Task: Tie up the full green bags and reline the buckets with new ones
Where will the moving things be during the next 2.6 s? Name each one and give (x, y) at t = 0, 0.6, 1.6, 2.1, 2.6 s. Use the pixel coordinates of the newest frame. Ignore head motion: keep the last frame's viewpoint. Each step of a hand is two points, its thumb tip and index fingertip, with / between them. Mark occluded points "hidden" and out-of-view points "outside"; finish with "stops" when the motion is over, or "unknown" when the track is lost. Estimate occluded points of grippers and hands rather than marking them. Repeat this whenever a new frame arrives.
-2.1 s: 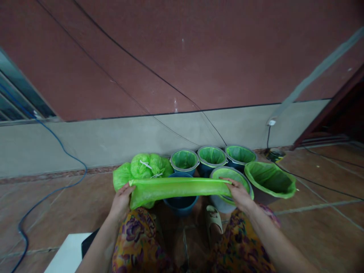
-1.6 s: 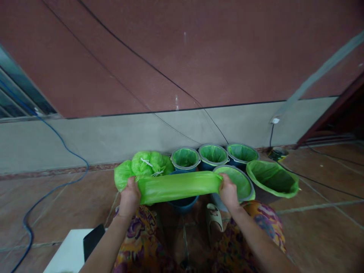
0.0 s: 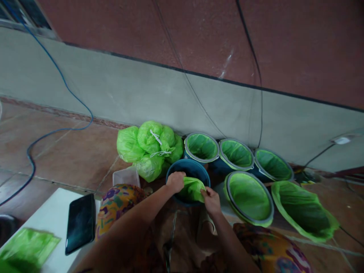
left hand: (184, 183)/(187, 183) (183, 173)/(189, 173) (179, 164)/(178, 157) (191, 183)/(189, 187) unknown
right hand: (200, 189)/(198, 190) (205, 206)/(204, 201) (198, 197)/(199, 201) (191, 192)/(190, 197) (223, 195)/(224, 194)

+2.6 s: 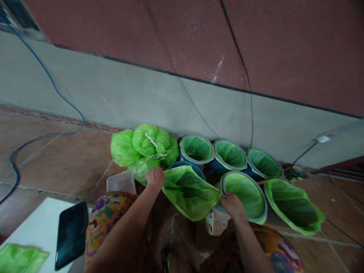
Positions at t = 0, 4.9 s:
green plastic liner bag: (189, 193) (186, 186)
blue plastic bucket: (185, 176) (188, 190)
right hand: (220, 196)/(220, 194) (211, 196)/(210, 198)

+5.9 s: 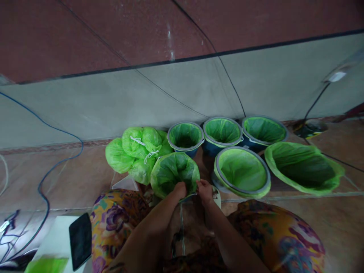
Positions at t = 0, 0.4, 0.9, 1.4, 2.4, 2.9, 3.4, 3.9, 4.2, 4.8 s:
green plastic liner bag: (175, 175) (175, 177) (173, 176) (172, 178) (173, 182) (173, 181) (172, 183) (176, 186) stops
blue plastic bucket: (175, 180) (175, 181) (173, 180) (172, 182) (174, 185) (174, 183) (173, 186) (176, 187) stops
right hand: (197, 180)/(196, 181) (197, 181)/(197, 181) (200, 179)/(201, 182) (200, 180)/(200, 179) (196, 189)/(196, 191) (198, 174)/(196, 173) (196, 174)/(198, 170) (183, 162)/(181, 160) (184, 164)/(186, 166) (188, 165)/(191, 160)

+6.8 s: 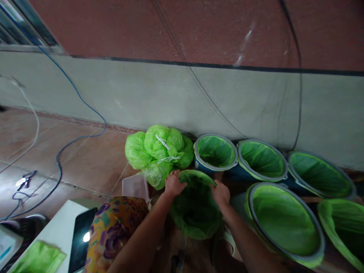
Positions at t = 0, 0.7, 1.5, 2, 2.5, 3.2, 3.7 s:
left hand: (185, 183)/(180, 171) (192, 174)/(191, 173) (186, 181)/(185, 167) (192, 177)/(195, 175) (188, 176)/(185, 164) (192, 178)/(193, 176) (179, 173)/(176, 166)
right hand: (211, 185)/(212, 186) (203, 177)/(202, 176) (216, 196)/(218, 195) (206, 180)/(203, 176) (212, 186)/(212, 188) (205, 180)/(201, 176) (219, 190)/(218, 190)

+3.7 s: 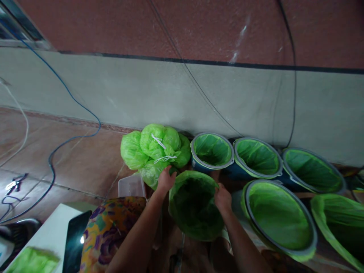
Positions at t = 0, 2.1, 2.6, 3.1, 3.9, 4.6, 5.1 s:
gray bucket rim ring: (280, 218) (284, 218) (289, 220) (234, 203) (199, 205) (200, 208) (200, 208)
left hand: (176, 173)/(173, 166) (186, 193)/(185, 179) (181, 196)/(179, 183) (183, 178)/(186, 180) (176, 180)/(177, 182) (176, 190)/(175, 191) (176, 191)/(175, 192)
right hand: (216, 189)/(215, 189) (245, 198)/(248, 199) (252, 205)/(251, 204) (226, 244)/(218, 242) (225, 194)/(221, 187) (225, 195)/(222, 191) (223, 195)/(220, 191)

